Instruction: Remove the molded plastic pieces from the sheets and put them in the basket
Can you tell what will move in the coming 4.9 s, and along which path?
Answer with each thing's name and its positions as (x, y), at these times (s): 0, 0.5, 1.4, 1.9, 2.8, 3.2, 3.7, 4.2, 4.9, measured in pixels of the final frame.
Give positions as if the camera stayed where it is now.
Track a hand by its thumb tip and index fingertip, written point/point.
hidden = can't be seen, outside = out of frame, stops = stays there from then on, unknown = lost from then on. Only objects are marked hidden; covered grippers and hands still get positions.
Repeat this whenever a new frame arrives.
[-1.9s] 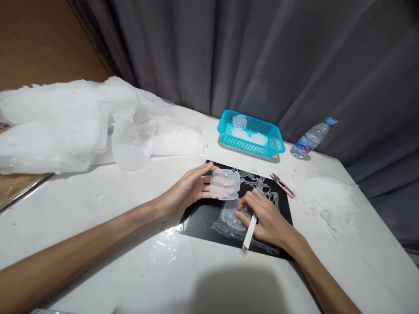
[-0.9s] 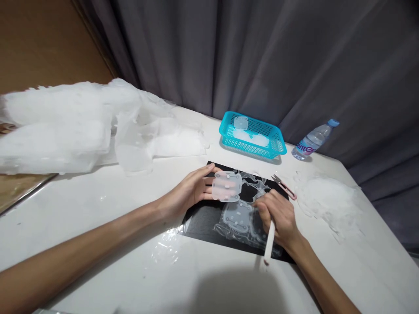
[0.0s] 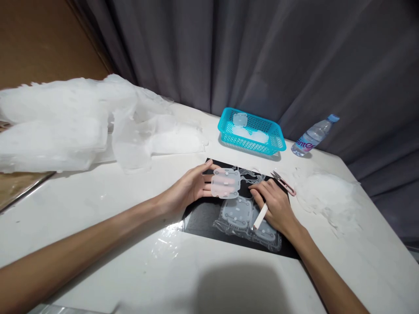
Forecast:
white craft knife: (261, 216) (258, 216) (259, 212) (258, 214) (255, 210) (287, 205) (275, 213) (274, 221) (266, 231)
translucent molded plastic piece: (225, 183) (225, 183) (225, 183) (225, 183) (236, 127) hidden hidden hidden hidden
translucent molded plastic piece: (236, 212) (236, 212) (236, 212) (236, 212) (236, 212) (241, 207) (238, 190) stops
translucent molded plastic piece: (265, 229) (265, 229) (265, 229) (265, 229) (265, 229) (265, 214) (263, 201) stops
cut-out plastic sheet remnant: (251, 201) (251, 201) (251, 201) (251, 201) (251, 201) (255, 196) (254, 183) stops
left hand: (216, 161)/(225, 172) (215, 161)/(225, 169) (215, 160)/(226, 170) (215, 160)/(228, 170) (246, 131)/(241, 128) (236, 219)/(245, 197) (230, 234)/(242, 211) (229, 236)/(246, 212) (230, 242)/(246, 215)
right hand: (253, 192)/(250, 192) (250, 193)/(246, 189) (252, 190)/(247, 187) (251, 191)/(244, 183) (250, 188)/(245, 184) (275, 181)/(256, 177) (247, 203)/(248, 203) (247, 212)/(245, 215) (244, 212)/(240, 216)

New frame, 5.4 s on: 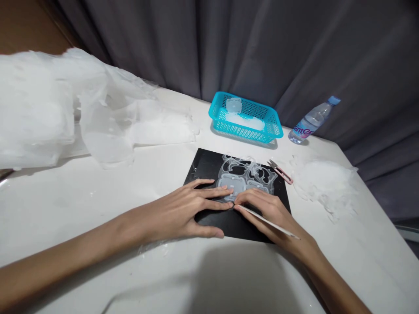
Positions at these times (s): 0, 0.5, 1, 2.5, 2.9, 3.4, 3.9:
white craft knife: (267, 222) (261, 227) (282, 190) (244, 194) (263, 190) (258, 201) (264, 198)
translucent molded plastic piece: (232, 186) (232, 186) (245, 181) (223, 207) (222, 196) (223, 189) (224, 183)
translucent molded plastic piece: (258, 189) (258, 189) (255, 199) (242, 203) (248, 194) stops
left hand: (221, 239)/(239, 207) (224, 197)/(213, 203) (225, 194)/(221, 201) (231, 211)/(223, 219) (226, 182)/(216, 187) (212, 159)/(226, 176) (205, 151)/(228, 170)
right hand: (240, 208)/(236, 210) (233, 201)/(227, 193) (263, 168)/(255, 169) (235, 178)/(235, 184) (260, 168)/(256, 169) (252, 184)/(250, 181) (256, 184)/(258, 179)

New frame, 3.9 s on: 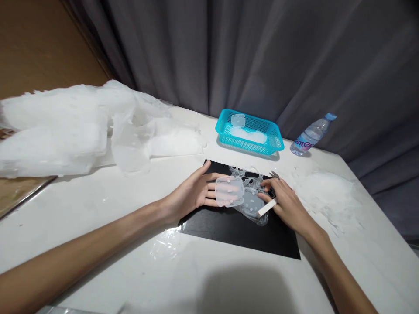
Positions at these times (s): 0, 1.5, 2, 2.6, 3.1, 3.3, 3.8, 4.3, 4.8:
white craft knife: (267, 208) (268, 204) (264, 202) (299, 209) (291, 223) (293, 225) (286, 228) (290, 230) (282, 240)
translucent molded plastic piece: (229, 191) (232, 192) (245, 114) hidden hidden hidden hidden hidden hidden
left hand: (214, 162)/(234, 179) (223, 170)/(235, 182) (251, 117)/(245, 115) (245, 237)/(262, 213) (245, 239)/(261, 217) (245, 239)/(260, 218) (247, 241)/(259, 217) (246, 239)/(259, 217) (247, 238)/(254, 219)
right hand: (260, 193)/(261, 188) (261, 192)/(263, 189) (259, 190)/(260, 187) (273, 196)/(268, 204) (267, 215)/(262, 215) (266, 217)/(262, 219) (264, 218)/(258, 222) (269, 221)/(261, 221) (260, 218)/(250, 211)

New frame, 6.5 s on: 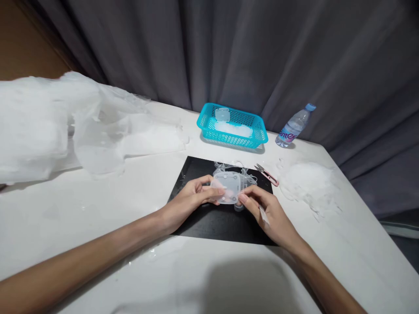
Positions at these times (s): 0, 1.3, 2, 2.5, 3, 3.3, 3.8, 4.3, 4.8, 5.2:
white craft knife: (264, 215) hidden hidden (265, 192) (277, 219) (264, 234) (252, 227) (262, 227) (265, 233) (251, 228)
translucent molded plastic piece: (227, 188) (232, 221) (226, 207) (225, 208) (224, 208) (225, 209) (220, 204) (228, 206) (228, 207) (224, 203)
cut-out plastic sheet remnant: (241, 176) (234, 184) (234, 180) stops
left hand: (228, 190)/(226, 190) (229, 216)/(233, 222) (228, 196)/(225, 201) (229, 206)/(227, 206) (229, 206)/(226, 203) (228, 205)/(226, 204) (227, 197)/(218, 192) (227, 206)/(230, 203) (227, 210)/(229, 207) (226, 202)/(224, 199)
right hand: (240, 197)/(240, 203) (232, 200)/(238, 207) (237, 197)/(236, 204) (260, 180)/(259, 186) (248, 199)/(247, 190) (240, 207)/(239, 207) (233, 214)/(236, 205) (240, 208)/(241, 200) (241, 207)/(241, 204) (235, 208)/(236, 207)

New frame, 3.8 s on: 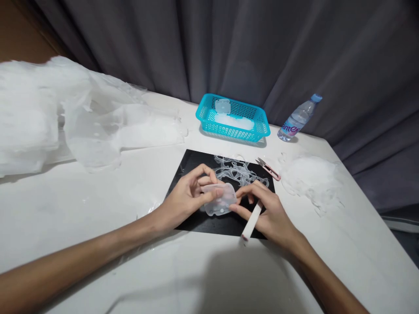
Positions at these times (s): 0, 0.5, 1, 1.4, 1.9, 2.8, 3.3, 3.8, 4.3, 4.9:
white craft knife: (252, 222) (263, 222) (266, 228) (251, 223) (258, 223) (266, 212) (260, 216) (263, 223) (251, 226) (256, 194)
translucent molded plastic piece: (219, 199) (227, 201) (228, 202) (223, 198) (226, 203) (222, 200) (221, 197) (224, 208) (217, 213) (224, 199)
left hand: (226, 192)/(217, 187) (227, 201)/(229, 197) (227, 205)/(229, 202) (225, 197)/(224, 194) (225, 200)/(227, 200) (228, 191)/(223, 197) (223, 195)/(217, 198) (224, 208)/(229, 209) (228, 203)/(227, 199) (225, 191)/(220, 193)
right hand: (232, 209)/(236, 200) (240, 202)/(241, 195) (241, 201)/(241, 199) (235, 203)/(236, 202) (242, 200)/(236, 198) (237, 197)/(235, 204) (234, 204)/(234, 202) (237, 201)/(229, 197) (233, 207)/(230, 204) (245, 186)/(243, 177)

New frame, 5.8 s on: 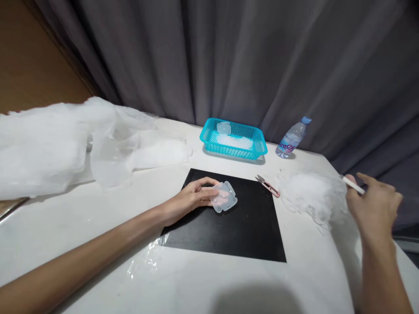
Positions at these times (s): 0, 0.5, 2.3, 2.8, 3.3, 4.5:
white craft knife: (353, 185) (307, 181) (243, 226) (262, 213) (223, 197) (226, 179)
translucent molded plastic piece: (223, 197) (223, 130) hidden hidden hidden hidden
full sheet of molded plastic pieces: hidden hidden (151, 201) (173, 213) (162, 205) (161, 187)
left hand: (222, 188)/(222, 187) (220, 125)/(213, 123) (63, 166)/(62, 176) (152, 156)/(147, 162) (150, 161)/(135, 165) (197, 96)/(206, 116)
right hand: (346, 176)/(354, 174) (311, 173)/(308, 172) (237, 206)/(232, 206) (247, 211)/(244, 208) (220, 191)/(222, 191) (200, 161)/(195, 156)

